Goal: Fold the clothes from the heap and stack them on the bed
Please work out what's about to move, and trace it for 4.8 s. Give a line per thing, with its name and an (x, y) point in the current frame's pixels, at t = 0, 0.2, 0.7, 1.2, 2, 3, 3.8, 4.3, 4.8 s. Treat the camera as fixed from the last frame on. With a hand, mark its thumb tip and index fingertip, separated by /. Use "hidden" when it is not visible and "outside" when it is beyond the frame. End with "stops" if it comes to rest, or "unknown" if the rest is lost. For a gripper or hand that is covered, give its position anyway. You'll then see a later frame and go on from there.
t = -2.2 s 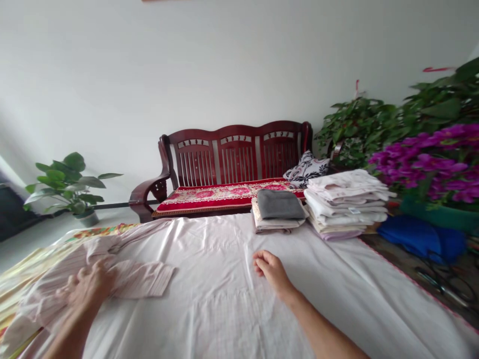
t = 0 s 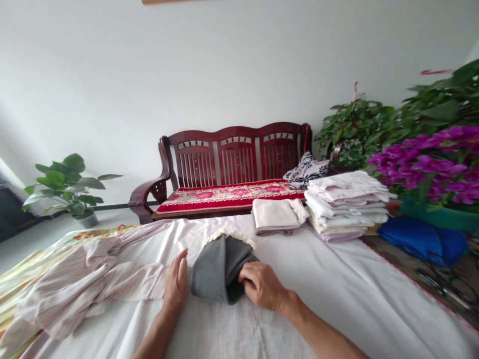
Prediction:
dark gray pants: (221, 267) (221, 268) (220, 267) (222, 267) (237, 266) (227, 264) (145, 263) (92, 263) (95, 262)
left hand: (184, 259)/(187, 251) (194, 263)/(197, 254) (196, 262)/(195, 263) (168, 260)/(167, 257) (235, 252)/(238, 242) (192, 296)/(203, 263) unknown
right hand: (248, 283)/(242, 285) (252, 271)/(246, 267) (247, 262)/(243, 262) (267, 252)/(267, 250) (265, 263)/(259, 239) (271, 249)/(270, 239) (278, 243)/(276, 238) (271, 249)/(269, 243) (270, 249)/(267, 245)

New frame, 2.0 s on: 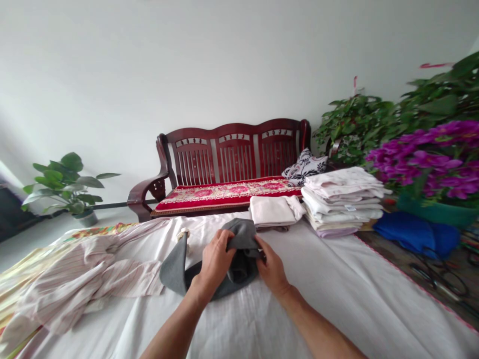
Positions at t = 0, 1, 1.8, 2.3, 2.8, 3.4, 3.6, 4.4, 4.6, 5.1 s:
dark gray pants: (232, 261) (223, 260) (140, 260) (89, 260) (92, 260) (89, 269) stops
light beige pants: (275, 209) (275, 209) (275, 209) (275, 209) (275, 209) (275, 209) (275, 209) (239, 208) (216, 248) (228, 247)
left hand: (231, 249)/(234, 239) (189, 291)/(200, 260) unknown
right hand: (261, 258)/(255, 235) (267, 245)/(266, 235) (273, 239)/(272, 234) (267, 245)/(265, 239) (266, 245)/(263, 241) (284, 234)/(288, 229) (290, 226)/(295, 225) (235, 240)/(237, 234) (219, 272)/(222, 268) (267, 225)/(265, 228)

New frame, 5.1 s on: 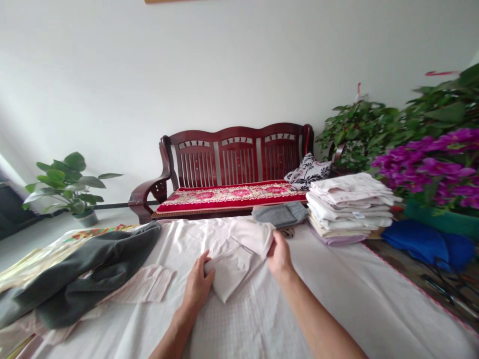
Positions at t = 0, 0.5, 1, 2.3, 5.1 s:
light beige pants: (238, 255) (242, 252) (241, 255) (221, 262) (92, 252)
left hand: (211, 268)/(209, 252) (199, 259)/(201, 259) (204, 262)/(206, 257) unknown

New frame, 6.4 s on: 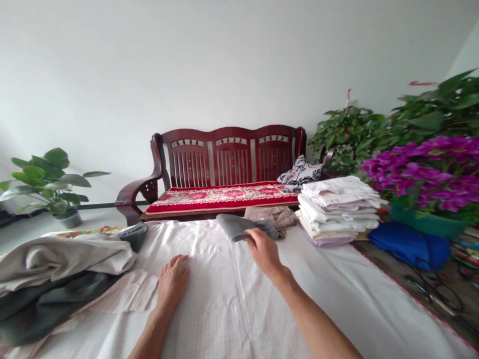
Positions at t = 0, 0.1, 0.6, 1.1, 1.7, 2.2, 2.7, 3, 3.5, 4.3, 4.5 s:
gray pants with cream cuffs: (245, 227) (237, 247) (238, 245) (220, 252) (220, 250) (202, 260) (210, 254) (215, 247) (216, 249) (204, 242) (205, 248)
left hand: (184, 266)/(188, 258) (183, 266)/(187, 257) (193, 262)/(190, 250) (167, 260)/(168, 254) (192, 269)/(193, 266) (144, 258)/(132, 253) (203, 270)/(207, 263) (198, 252)/(201, 259) (210, 239)/(202, 252) unknown
right hand: (254, 235)/(247, 230) (251, 246)/(242, 243) (244, 243)/(241, 239) (238, 255)/(231, 248) (243, 255)/(238, 257) (243, 251)/(238, 251) (237, 252)/(232, 254) (230, 255)/(228, 247) (237, 248)/(235, 237) (253, 240)/(251, 238) (256, 241)/(254, 238)

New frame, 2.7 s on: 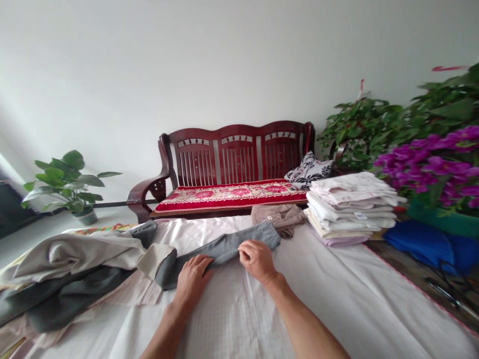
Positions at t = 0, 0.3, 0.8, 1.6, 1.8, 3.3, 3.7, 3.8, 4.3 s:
gray pants with cream cuffs: (217, 251) (221, 245) (222, 247) (211, 240) (211, 245) (122, 255) (114, 260) stops
left hand: (211, 268)/(214, 261) (205, 250)/(208, 257) (217, 237)/(209, 250) unknown
right hand: (244, 250)/(238, 252) (237, 254)/(235, 246) (244, 246)/(241, 236) (260, 239)/(258, 237) (263, 239)/(261, 236) (264, 246)/(260, 240) (291, 229)/(297, 223) (291, 222)/(301, 222) (286, 213)/(292, 206)

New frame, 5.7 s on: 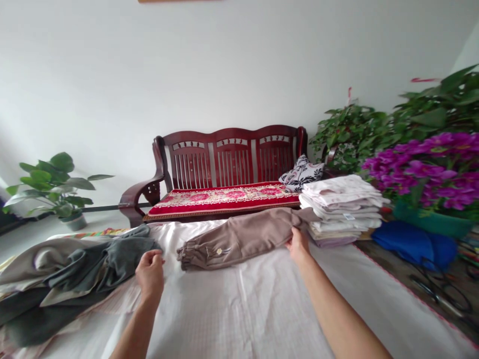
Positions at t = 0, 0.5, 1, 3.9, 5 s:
brown pants: (243, 237) (245, 238) (227, 236) (125, 246) (125, 246)
white patterned garment: (341, 190) (341, 190) (341, 190) (344, 191) (237, 268)
left hand: (162, 253)/(164, 252) (230, 262)/(235, 258) (160, 212)/(167, 214) (121, 248)/(122, 238) (194, 266)/(198, 259)
right hand: (292, 223)/(286, 224) (284, 238)/(283, 237) (290, 232)/(290, 228) (316, 208)/(318, 188) (254, 266)/(246, 268)

